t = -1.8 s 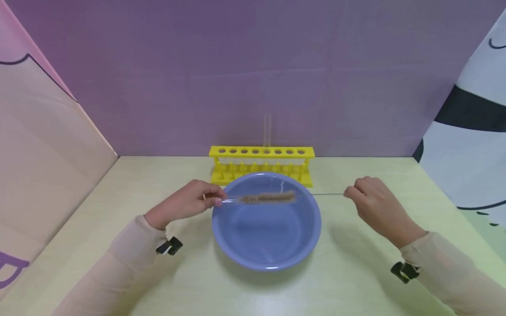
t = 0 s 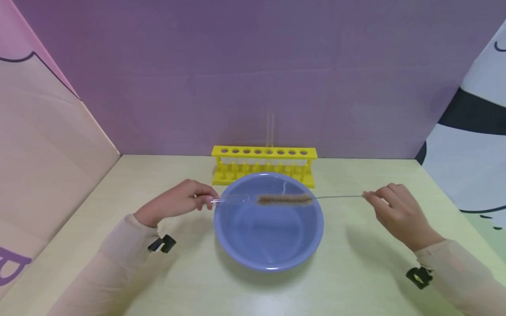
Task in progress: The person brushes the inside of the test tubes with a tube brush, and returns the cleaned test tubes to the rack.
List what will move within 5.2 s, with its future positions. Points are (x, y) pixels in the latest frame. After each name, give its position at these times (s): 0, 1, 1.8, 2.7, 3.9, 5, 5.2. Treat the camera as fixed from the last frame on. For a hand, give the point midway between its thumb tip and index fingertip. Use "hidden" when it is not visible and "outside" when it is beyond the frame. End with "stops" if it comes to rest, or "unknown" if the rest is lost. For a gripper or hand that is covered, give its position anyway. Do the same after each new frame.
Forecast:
wire tube brush with brown bristles: (312, 198) (309, 198) (305, 197) (298, 198) (289, 201) (285, 201) (284, 201)
left hand: (217, 202) (220, 203) (223, 203) (225, 203) (228, 201) stops
right hand: (371, 195) (367, 196) (361, 195) (350, 201) (342, 212) stops

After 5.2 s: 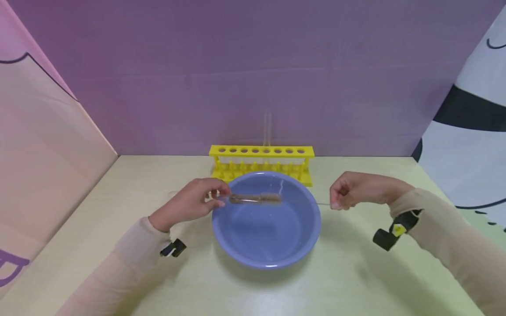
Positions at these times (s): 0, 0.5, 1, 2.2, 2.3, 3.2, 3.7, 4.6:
wire tube brush with brown bristles: (282, 200) (278, 200) (274, 200) (268, 203) (268, 203) (266, 202) (265, 200) (261, 201)
right hand: (336, 209) (332, 209) (327, 208) (320, 211) (319, 211) (315, 210) (316, 204) (311, 202)

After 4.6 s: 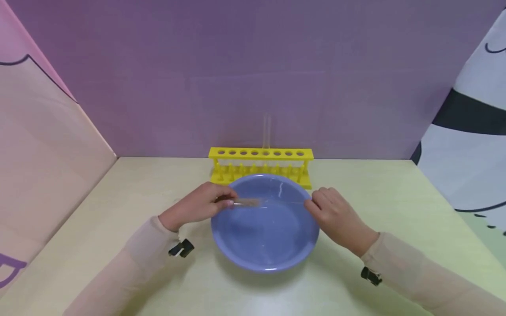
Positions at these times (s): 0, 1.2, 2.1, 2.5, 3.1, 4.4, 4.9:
clear glass test tube: (222, 203) (225, 202) (227, 204) (229, 203) (230, 204) (232, 204) (234, 205)
wire tube brush with brown bristles: (260, 203) (252, 202) (245, 203) (244, 203) stops
left hand: (237, 203) (239, 204) (241, 205) (243, 206) (244, 207) (246, 208) (248, 209)
right hand: (310, 204) (299, 206) (298, 209) (295, 206) (289, 210) (287, 211) (292, 212)

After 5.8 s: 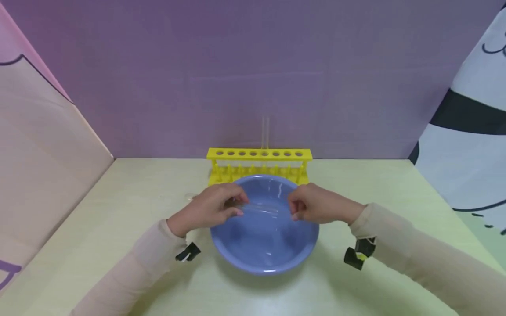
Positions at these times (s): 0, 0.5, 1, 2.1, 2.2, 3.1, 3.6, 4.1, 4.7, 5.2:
clear glass test tube: (232, 205) (232, 205) (232, 205) (232, 207) (232, 207) (228, 208) (224, 207) (222, 205) (219, 206) (216, 204)
wire tube brush with brown bristles: (246, 206) (249, 208) (252, 207) (263, 209) (264, 209) (272, 210) (271, 209) (273, 206) stops
left hand: (247, 210) (247, 211) (247, 212) (246, 212) (246, 212) (241, 212) (237, 211) (237, 208) (234, 207) (230, 207)
right hand: (297, 218) (301, 221) (305, 218) (318, 221) (319, 220) (326, 218) (324, 215) (327, 213) (327, 209) (328, 206)

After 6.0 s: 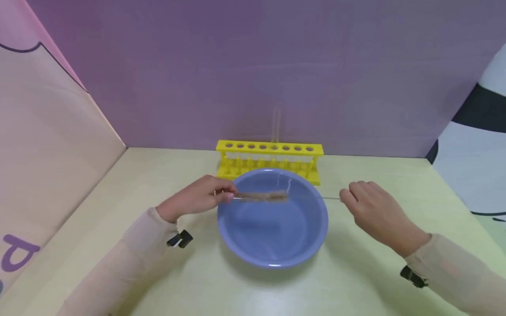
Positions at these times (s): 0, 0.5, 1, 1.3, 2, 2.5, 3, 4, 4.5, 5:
clear glass test tube: (223, 197) (223, 197) (223, 197) (222, 198) (220, 198) (218, 199) (216, 199) (212, 194) stops
wire tube brush with brown bristles: (289, 197) (292, 198) (294, 198) (295, 200) (299, 202) (302, 202) (306, 202) (320, 197) (316, 197) (315, 198)
left hand: (237, 198) (235, 199) (236, 198) (234, 199) (230, 201) (226, 202) (224, 202) (220, 196) stops
right hand: (352, 198) (356, 200) (360, 203) (360, 205) (364, 206) (365, 205) (367, 204) (381, 204) (378, 201) (377, 200)

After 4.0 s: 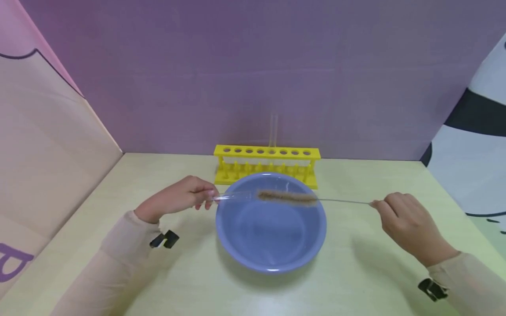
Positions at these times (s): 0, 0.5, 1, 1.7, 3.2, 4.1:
wire tube brush with brown bristles: (318, 199) (314, 200) (313, 201) (313, 201) (310, 202) (302, 202)
right hand: (378, 205) (375, 203) (374, 202) (376, 202) (372, 204) (361, 213)

